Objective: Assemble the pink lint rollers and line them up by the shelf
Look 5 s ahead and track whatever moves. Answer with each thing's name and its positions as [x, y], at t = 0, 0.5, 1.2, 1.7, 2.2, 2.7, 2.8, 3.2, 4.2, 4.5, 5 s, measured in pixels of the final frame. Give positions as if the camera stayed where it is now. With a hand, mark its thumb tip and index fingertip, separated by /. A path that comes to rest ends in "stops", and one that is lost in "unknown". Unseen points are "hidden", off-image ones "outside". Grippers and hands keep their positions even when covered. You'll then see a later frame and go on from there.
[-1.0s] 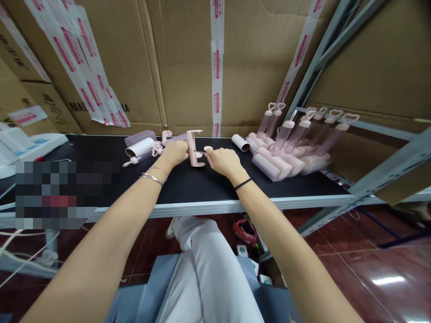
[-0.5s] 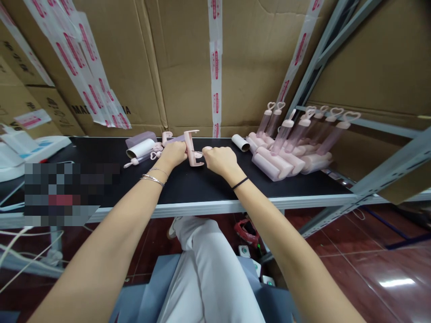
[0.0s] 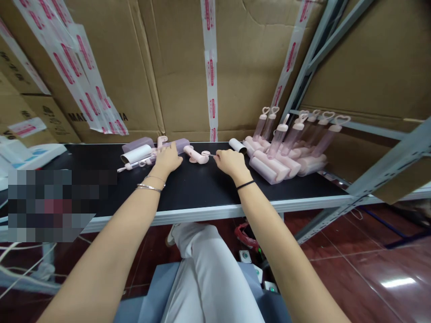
pink roller bracket: [195, 155] [195, 152] [186, 142] [186, 145] hidden hidden hidden hidden hidden hidden hidden
white adhesive roll: [237, 145] [231, 142] [208, 146] [193, 148] [193, 148] [193, 148] [193, 148] [193, 148] [193, 148] [193, 148] hidden
pink lint roller with heart handle: [267, 164] [267, 164] [267, 164] [267, 164] [206, 140] [219, 139] [228, 139] [220, 138] [197, 134] [175, 125] [213, 131]
translucent purple roller cover: [263, 170] [263, 170] [263, 170] [263, 170] [197, 145] [193, 148] [192, 149] [198, 153] [204, 154] stops
thin small screwdriver: [213, 156] [223, 140] [204, 142] [283, 134] [230, 124] hidden hidden hidden [238, 128] [220, 132] [225, 129]
left hand: [177, 157]/[174, 144] [196, 155]/[198, 150] [186, 154]/[188, 145] [197, 164]/[202, 160] [198, 153]/[196, 143] [200, 154]/[185, 129] [199, 155]/[187, 130] [200, 158]/[202, 139] [202, 141]/[201, 143] [187, 136]/[178, 136] [206, 149]/[203, 136]
right hand: [216, 157]/[218, 159] [235, 146]/[233, 140] [213, 152]/[209, 146] [273, 141]/[287, 134] [218, 119]/[222, 128] [241, 124]/[238, 135] [251, 126]/[244, 137] unknown

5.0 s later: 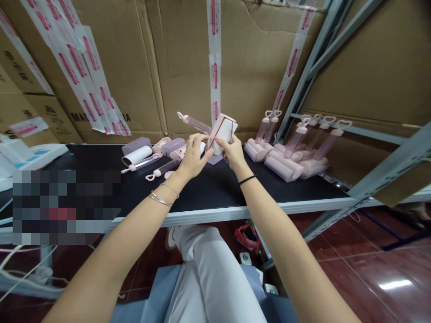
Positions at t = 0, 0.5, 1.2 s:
pink lint roller with heart handle: [220, 133] [204, 156] [201, 158]
thin small screwdriver: [232, 132] [209, 148] hidden
left hand: [212, 150]/[209, 138] [194, 137]/[201, 135] [195, 139]/[200, 138]
right hand: [213, 136]/[217, 138] [197, 163]/[201, 155] [224, 132]/[224, 141]

